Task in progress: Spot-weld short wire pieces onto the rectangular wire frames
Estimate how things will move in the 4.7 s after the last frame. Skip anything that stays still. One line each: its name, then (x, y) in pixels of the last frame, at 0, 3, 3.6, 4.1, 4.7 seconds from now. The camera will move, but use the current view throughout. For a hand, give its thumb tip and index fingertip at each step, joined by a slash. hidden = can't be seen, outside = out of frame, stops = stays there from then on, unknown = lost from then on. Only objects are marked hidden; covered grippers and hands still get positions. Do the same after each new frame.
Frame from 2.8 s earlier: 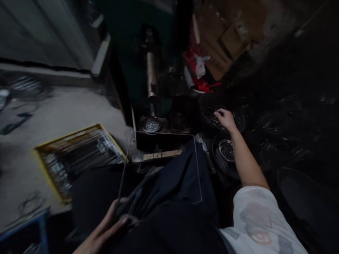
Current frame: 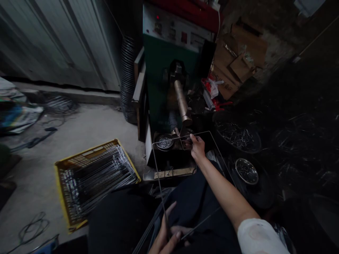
rectangular wire frame: (190, 176) hidden (183, 178) (183, 178) (183, 170)
U-shaped wire piece: (185, 143) hidden (181, 143) (180, 143) (180, 135)
straight wire rod: hidden hidden (239, 169) (188, 174) (189, 165)
right hand: (190, 133)/(192, 137) (239, 185)/(239, 185) (255, 190)/(248, 185) (205, 215)/(192, 195) (204, 204)/(193, 185)

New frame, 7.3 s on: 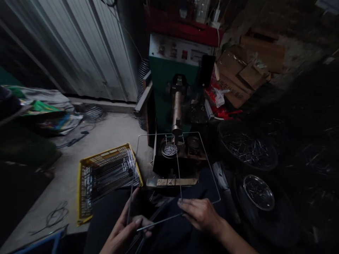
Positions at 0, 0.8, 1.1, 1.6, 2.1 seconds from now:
rectangular wire frame: (173, 175) (172, 172) (173, 172) (173, 146) (169, 126)
U-shaped wire piece: (174, 140) (174, 139) (175, 139) (171, 123) (167, 107)
straight wire rod: (179, 171) (179, 171) (179, 170) (177, 149) (172, 123)
left hand: (141, 213)/(136, 192) (141, 212)/(137, 191) (141, 211)/(137, 191) (148, 178)/(141, 161) (149, 148)/(145, 134)
right hand: (185, 215)/(177, 204) (184, 214)/(176, 204) (184, 214)/(176, 203) (181, 177)/(178, 167) (181, 146)/(183, 141)

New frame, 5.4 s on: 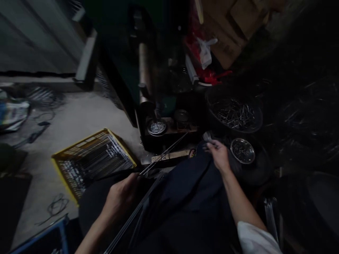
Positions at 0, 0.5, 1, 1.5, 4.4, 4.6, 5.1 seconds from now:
rectangular wire frame: (162, 156) (140, 159) (136, 151) (137, 146) (143, 147) (138, 148) (155, 131)
short wire pin: (208, 143) (157, 145) (150, 137) (152, 131) hidden hidden hidden
short wire pin: hidden hidden hidden hidden (215, 141) (168, 148) (149, 145)
left hand: (140, 180)/(140, 182) (118, 188)/(122, 187) (114, 184)/(120, 179) (115, 179)/(122, 176) (129, 164)/(126, 163) (117, 171)/(119, 177) (144, 152)/(146, 154)
right hand: (209, 144)/(208, 142) (158, 140)/(162, 142) (152, 134)/(156, 136) (154, 130)/(158, 131) (214, 142)/(212, 140) (168, 150)/(168, 148) (150, 141)/(153, 143)

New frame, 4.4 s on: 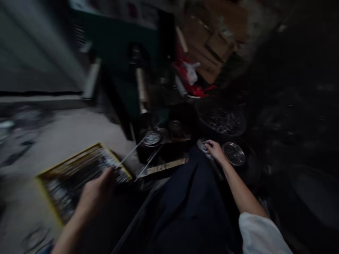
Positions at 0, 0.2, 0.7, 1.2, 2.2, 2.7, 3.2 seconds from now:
rectangular wire frame: (139, 154) (135, 155) (150, 138) (153, 130) (156, 123) (155, 127) (36, 202)
short wire pin: (205, 144) (162, 153) (146, 150) (149, 140) (152, 130) hidden hidden
left hand: (126, 170)/(122, 170) (115, 177)/(116, 184) (140, 159)/(142, 161) (144, 149)/(146, 152) (147, 138)/(149, 140) (146, 143)/(148, 145) (27, 195)/(31, 196)
right hand: (204, 145)/(203, 143) (163, 155)/(163, 154) (146, 146)/(149, 148) (150, 137)/(154, 139) (154, 129)/(156, 133) (156, 156)/(157, 158) (153, 207)/(151, 209)

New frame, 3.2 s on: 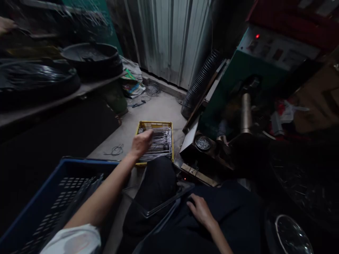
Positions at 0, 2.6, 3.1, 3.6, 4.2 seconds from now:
rectangular wire frame: hidden hidden hidden (215, 203) (218, 213)
U-shaped wire piece: hidden hidden outside (249, 224) (245, 226)
right hand: (189, 203)/(187, 203) (305, 189)/(301, 187) outside/(335, 204) (262, 240)/(255, 234) (241, 226)/(245, 221)

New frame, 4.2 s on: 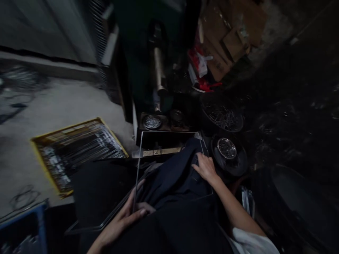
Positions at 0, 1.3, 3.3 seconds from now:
rectangular wire frame: (172, 169) (167, 163) (170, 150)
U-shaped wire piece: (195, 162) (172, 139) (164, 118)
left hand: (141, 207)/(141, 182) (150, 202)/(144, 178) unknown
right hand: (192, 164)/(194, 159) (179, 129)/(178, 131) (169, 107)/(172, 112)

